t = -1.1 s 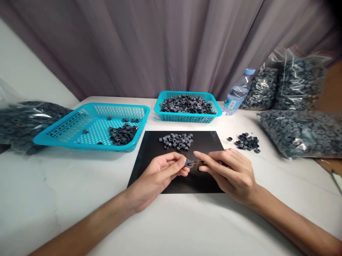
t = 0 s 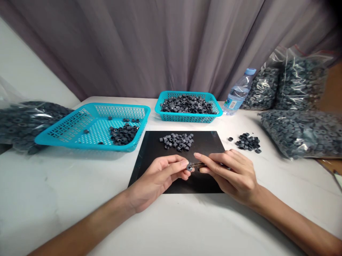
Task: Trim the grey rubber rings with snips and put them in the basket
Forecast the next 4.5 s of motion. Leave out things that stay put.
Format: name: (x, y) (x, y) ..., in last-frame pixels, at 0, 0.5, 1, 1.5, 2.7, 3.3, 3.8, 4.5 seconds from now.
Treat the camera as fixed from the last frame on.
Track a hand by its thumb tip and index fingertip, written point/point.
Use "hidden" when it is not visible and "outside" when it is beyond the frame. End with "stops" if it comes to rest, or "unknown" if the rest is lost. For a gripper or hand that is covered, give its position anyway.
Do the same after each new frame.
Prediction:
pink-handled snips: (203, 164) (204, 165) (203, 163) (207, 161) (212, 146) (212, 154) (207, 164) (221, 140)
left hand: (190, 161)/(191, 169) (189, 161)/(190, 170) (190, 160)/(191, 168) (190, 161)/(190, 169) (191, 163)/(190, 170) (191, 163)/(189, 167) (194, 166)/(192, 169) (196, 166)/(192, 171)
right hand: (205, 167)/(196, 154) (207, 166)/(198, 154) (205, 165)/(196, 152) (209, 163)/(200, 150) (211, 147)/(209, 151) (203, 155)/(204, 158) (195, 169)/(198, 174) (211, 141)/(215, 149)

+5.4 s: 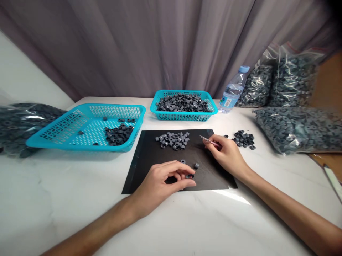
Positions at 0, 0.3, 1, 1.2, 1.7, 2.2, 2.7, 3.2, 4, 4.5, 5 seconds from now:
pink-handled snips: (211, 142) (209, 143) (206, 158) (204, 158) (202, 162) (200, 156) (200, 155) (204, 145) (207, 147) (202, 162) (202, 163)
grey rubber ring: (196, 166) (196, 166) (196, 166) (195, 167) (194, 170) (190, 160) (185, 164) stops
left hand: (196, 183)/(196, 177) (198, 187)/(196, 179) (191, 183)/(193, 180) (189, 176)/(190, 173) (127, 123)/(128, 124) (184, 166)/(184, 157) (188, 166)/(189, 161) (186, 162)/(195, 164) (188, 167)/(192, 165) (189, 167)/(189, 164) (187, 163)/(190, 172)
right hand: (206, 142)/(210, 150) (207, 145)/(210, 151) (198, 169)/(199, 164) (198, 168)/(198, 165) (194, 167)/(196, 169) (192, 156)/(197, 164) (192, 160)/(193, 170) (198, 147)/(194, 157) (197, 147)/(196, 156) (188, 174)/(189, 166) (191, 165)/(189, 167)

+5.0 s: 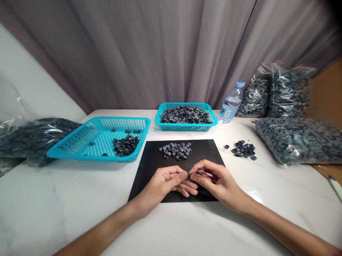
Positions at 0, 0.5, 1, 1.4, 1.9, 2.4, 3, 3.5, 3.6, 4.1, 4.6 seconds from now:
left hand: (190, 173)/(193, 182) (189, 176)/(191, 174) (191, 181)/(194, 175) (194, 181)/(196, 176) (194, 182)/(195, 179) (189, 174)/(189, 172) (190, 177)/(188, 172) stops
right hand: (194, 176)/(192, 177) (192, 176)/(190, 172) (193, 179)/(192, 174) (193, 179)/(194, 172) (195, 176)/(193, 168) (207, 169)/(198, 173) (205, 175)/(198, 173) (204, 176)/(199, 173) (205, 176)/(199, 174) (206, 175)/(202, 171) (204, 177)/(200, 171)

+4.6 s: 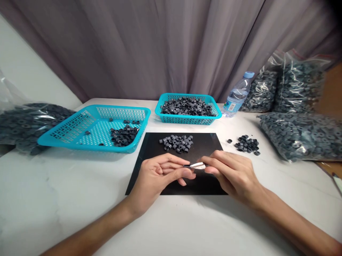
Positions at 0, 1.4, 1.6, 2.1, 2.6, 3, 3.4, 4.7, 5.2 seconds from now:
pink-handled snips: (204, 166) (204, 166) (204, 166) (205, 166) (207, 164) (209, 154) (209, 150) (206, 154) (205, 154)
left hand: (194, 171)/(190, 166) (194, 170)/(189, 166) (194, 169)/(190, 166) (195, 171)/(191, 167) (195, 172)/(191, 167) (191, 166)/(188, 162) (193, 166)/(194, 170) (185, 156)/(192, 165) (185, 157)/(190, 166)
right hand: (207, 170)/(202, 164) (208, 169)/(202, 164) (208, 169)/(203, 164) (209, 170)/(203, 166) (211, 166)/(204, 163) (215, 154)/(206, 155) (214, 152)/(206, 154) (210, 154)/(205, 158) (211, 151)/(205, 160)

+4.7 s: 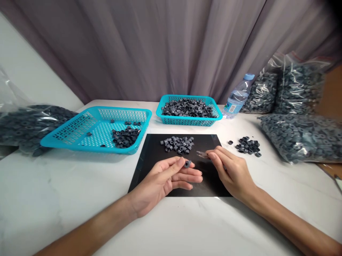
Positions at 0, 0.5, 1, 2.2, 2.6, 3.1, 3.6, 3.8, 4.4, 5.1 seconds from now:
pink-handled snips: (207, 155) (206, 156) (204, 162) (198, 162) (197, 162) (200, 159) (200, 161) (201, 161) (196, 183) (208, 196)
grey rubber ring: (187, 164) (188, 165) (193, 172) hidden hidden hidden hidden hidden hidden hidden
left hand: (187, 157)/(193, 167) (187, 159)/(191, 167) (196, 168)/(195, 174) (148, 138)/(150, 136) (119, 133)/(120, 132) (176, 165)/(174, 160) (183, 173)/(182, 170) (182, 172)/(181, 170) (181, 154)/(177, 160) (189, 161)/(192, 174)
right hand: (212, 156)/(206, 159) (213, 152)/(206, 161) (191, 173)/(196, 168) (198, 162)/(198, 167) (197, 162)/(196, 166) (197, 161)/(199, 166) (199, 161)/(200, 165) (199, 162)/(199, 166) (196, 180)/(190, 180) (194, 179)/(193, 170)

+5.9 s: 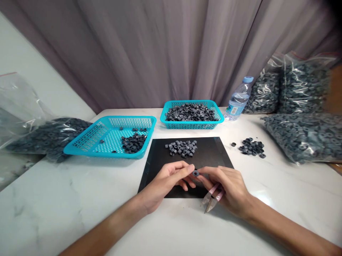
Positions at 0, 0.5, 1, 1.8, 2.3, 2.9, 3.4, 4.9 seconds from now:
pink-handled snips: (214, 196) (214, 196) (216, 197) (228, 164) (219, 172) (222, 187) (225, 189) (224, 190)
left hand: (196, 166)/(196, 178) (196, 167)/(196, 176) (195, 167)/(194, 173) (195, 165)/(193, 174) (195, 165)/(193, 176) (197, 167)/(191, 175) (197, 168)/(191, 176) (201, 177)/(201, 170)
right hand: (203, 177)/(200, 175) (204, 178)/(201, 176) (202, 177)/(201, 171) (214, 152)/(212, 162) (204, 171)/(200, 172) (202, 178)/(196, 171) (202, 177)/(205, 173) (203, 179)/(201, 175)

